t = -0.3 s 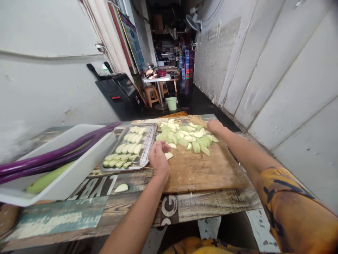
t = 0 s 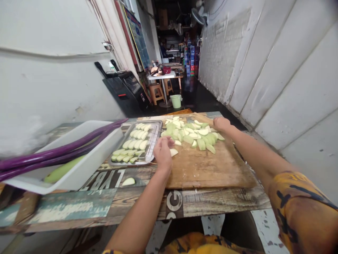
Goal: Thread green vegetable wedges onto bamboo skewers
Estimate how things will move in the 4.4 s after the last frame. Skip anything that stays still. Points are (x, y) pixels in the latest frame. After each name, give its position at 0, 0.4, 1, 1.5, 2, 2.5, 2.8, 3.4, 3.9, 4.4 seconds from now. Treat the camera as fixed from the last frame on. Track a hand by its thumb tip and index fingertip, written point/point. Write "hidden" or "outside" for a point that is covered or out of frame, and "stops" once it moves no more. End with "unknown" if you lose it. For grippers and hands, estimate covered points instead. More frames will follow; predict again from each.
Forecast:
pale green vegetable wedge: (174, 152) (174, 152) (178, 142) (188, 138) (174, 134) (169, 134) stops
bamboo skewer: hidden (204, 98) (199, 149) (206, 166) (203, 161) (200, 160) (201, 160) (201, 160) (202, 161) (201, 168)
left hand: (166, 138)/(170, 137) (172, 154)/(170, 150) (179, 144)/(177, 145) (188, 137)/(188, 135) (171, 133)/(173, 131) (167, 133)/(167, 131) (167, 133)/(168, 131) (168, 133)/(168, 131) (168, 133)/(168, 132) (168, 130)/(165, 132)
right hand: (213, 126)/(215, 123) (213, 121)/(212, 120) (197, 150)/(194, 148) (195, 149)/(190, 146) (193, 155)/(188, 146) (192, 156)/(187, 149) (191, 156)/(186, 149) (191, 157)/(186, 149) (191, 157)/(186, 149) (182, 152)/(180, 153)

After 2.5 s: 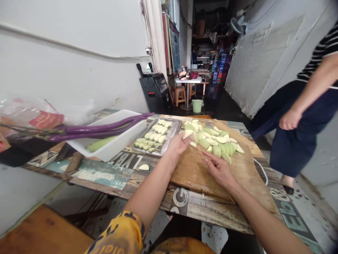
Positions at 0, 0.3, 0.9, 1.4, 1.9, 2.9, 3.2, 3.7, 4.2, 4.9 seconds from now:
bamboo skewer: (214, 166) (214, 166) (215, 167) (215, 167) (213, 174) (206, 175) (206, 175) (207, 176) (211, 176) (206, 176)
left hand: (185, 133)/(186, 131) (186, 132)/(186, 131) (186, 132)/(187, 131) (187, 132)/(186, 131) (187, 130)/(184, 131) (183, 129)/(182, 130) (183, 130)/(182, 130) (186, 131)/(185, 131) (189, 131)/(188, 132) (185, 128)/(193, 129)
right hand: (206, 160)/(202, 152) (205, 159)/(201, 152) (205, 160)/(201, 152) (205, 160)/(201, 152) (197, 153)/(194, 154) (193, 151)/(188, 147) (193, 151)/(188, 148) (193, 150)/(189, 150) (195, 149)/(193, 150) (194, 152)/(190, 149)

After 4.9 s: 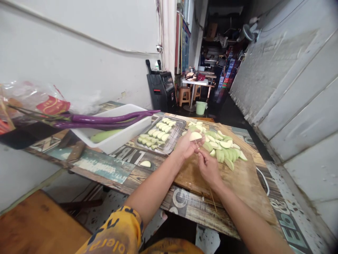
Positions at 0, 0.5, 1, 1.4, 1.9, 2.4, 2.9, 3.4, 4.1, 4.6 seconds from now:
pale green vegetable wedge: (195, 136) (193, 135) (191, 135) (193, 135) (195, 136) (199, 139) (200, 140) (195, 138) (207, 146) (219, 142)
bamboo skewer: (208, 180) (208, 184) (208, 184) (208, 185) (207, 183) (210, 185) (208, 183) (203, 161) (212, 145) (219, 134)
left hand: (190, 129)/(199, 131) (188, 130)/(195, 129) (187, 130)/(195, 129) (188, 130)/(195, 130) (191, 131)/(198, 132) (195, 134)/(202, 136) (196, 135)/(203, 137) (188, 131)/(198, 133) (205, 140)/(208, 142) (199, 150)/(197, 146)
right hand: (199, 154)/(194, 151) (198, 155)/(193, 149) (197, 157)/(192, 150) (197, 156)/(192, 151) (198, 155)/(194, 156) (199, 151)/(198, 155) (202, 152)/(196, 154) (198, 154)/(195, 154) (205, 151)/(201, 156) (219, 145)/(214, 147)

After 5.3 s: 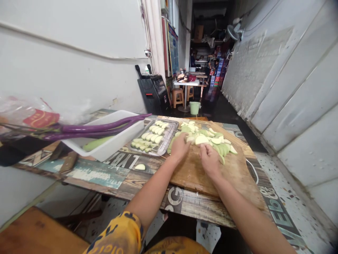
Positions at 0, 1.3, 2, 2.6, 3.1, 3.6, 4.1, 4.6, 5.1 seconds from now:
pale green vegetable wedge: (201, 140) (186, 151) (187, 151) (188, 149) (194, 145) (222, 135) (218, 135) (217, 136) (191, 146)
bamboo skewer: (201, 133) (181, 146) (183, 146) (185, 143) (193, 142) (223, 124) (218, 125) (217, 125) (188, 142)
pale green vegetable wedge: (187, 138) (170, 128) (173, 129) (181, 133) (192, 139) (222, 128) (218, 129) (217, 130) (187, 140)
pale green vegetable wedge: hidden hidden hidden hidden hidden hidden hidden (200, 146) (176, 131)
left hand: (191, 142)/(190, 136) (168, 128)/(167, 128) (172, 128)/(171, 128) (178, 132)/(178, 131) (191, 137)/(192, 137) (203, 149)/(200, 142) (200, 149)/(199, 147) (200, 149)/(199, 149) (174, 130)/(175, 130)
right hand: (201, 145)/(197, 148) (188, 156)/(185, 159) (188, 155)/(186, 159) (189, 154)/(187, 158) (195, 150)/(191, 152) (222, 137)/(214, 136) (217, 140)/(211, 140) (216, 140)/(210, 139) (194, 151)/(190, 153)

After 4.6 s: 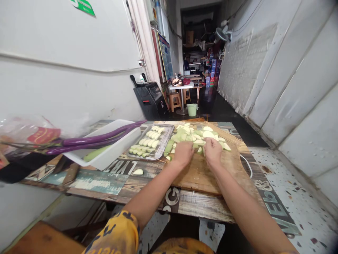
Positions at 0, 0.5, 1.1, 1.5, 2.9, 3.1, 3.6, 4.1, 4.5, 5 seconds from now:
pale green vegetable wedge: (208, 135) (185, 147) (181, 151) (181, 152) (180, 154) (180, 154) (181, 152) (191, 144) (202, 136) (184, 146)
bamboo skewer: (208, 124) (181, 143) (178, 149) (178, 149) (177, 150) (177, 150) (178, 149) (188, 140) (200, 127) (180, 141)
pale green vegetable wedge: (208, 129) (180, 142) (176, 147) (176, 147) (176, 149) (176, 149) (177, 148) (187, 139) (201, 130) (179, 141)
pale green vegetable wedge: (194, 146) (170, 134) (163, 133) (164, 133) (168, 137) (168, 137) (174, 140) (184, 135) (200, 126) (176, 137)
pale green vegetable wedge: hidden hidden hidden hidden hidden hidden hidden hidden (193, 150) (168, 133)
left hand: (194, 149)/(193, 149) (168, 133)/(169, 133) (161, 133)/(161, 133) (162, 132)/(163, 133) (166, 135)/(166, 134) (167, 134)/(167, 134) (172, 135)/(172, 136) (178, 135)/(180, 134) (196, 153)/(195, 149) (164, 131)/(169, 132)
right hand: (208, 138)/(203, 139) (187, 151)/(184, 154) (184, 155)/(182, 159) (184, 155)/(181, 158) (182, 157)/(180, 161) (182, 157)/(180, 161) (183, 156)/(181, 161) (191, 147)/(189, 150) (202, 140)/(199, 142) (186, 151)/(184, 154)

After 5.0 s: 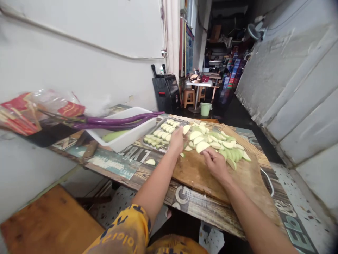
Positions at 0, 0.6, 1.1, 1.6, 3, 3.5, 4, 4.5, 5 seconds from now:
pale green vegetable wedge: (202, 147) (198, 151) stops
bamboo skewer: (199, 140) (194, 146) stops
pale green vegetable wedge: (198, 140) (193, 145) stops
pale green vegetable wedge: (195, 135) (189, 141) stops
pale green vegetable wedge: (186, 129) (178, 128) (179, 128) (179, 129) (182, 132) (182, 130) (180, 130) (181, 130) (183, 131)
left hand: (182, 127)/(187, 129) (176, 127)/(180, 126) (177, 127)/(181, 126) stops
right hand: (204, 152)/(201, 154) (201, 156)/(197, 158) (201, 156)/(196, 158) (200, 156)/(197, 159) stops

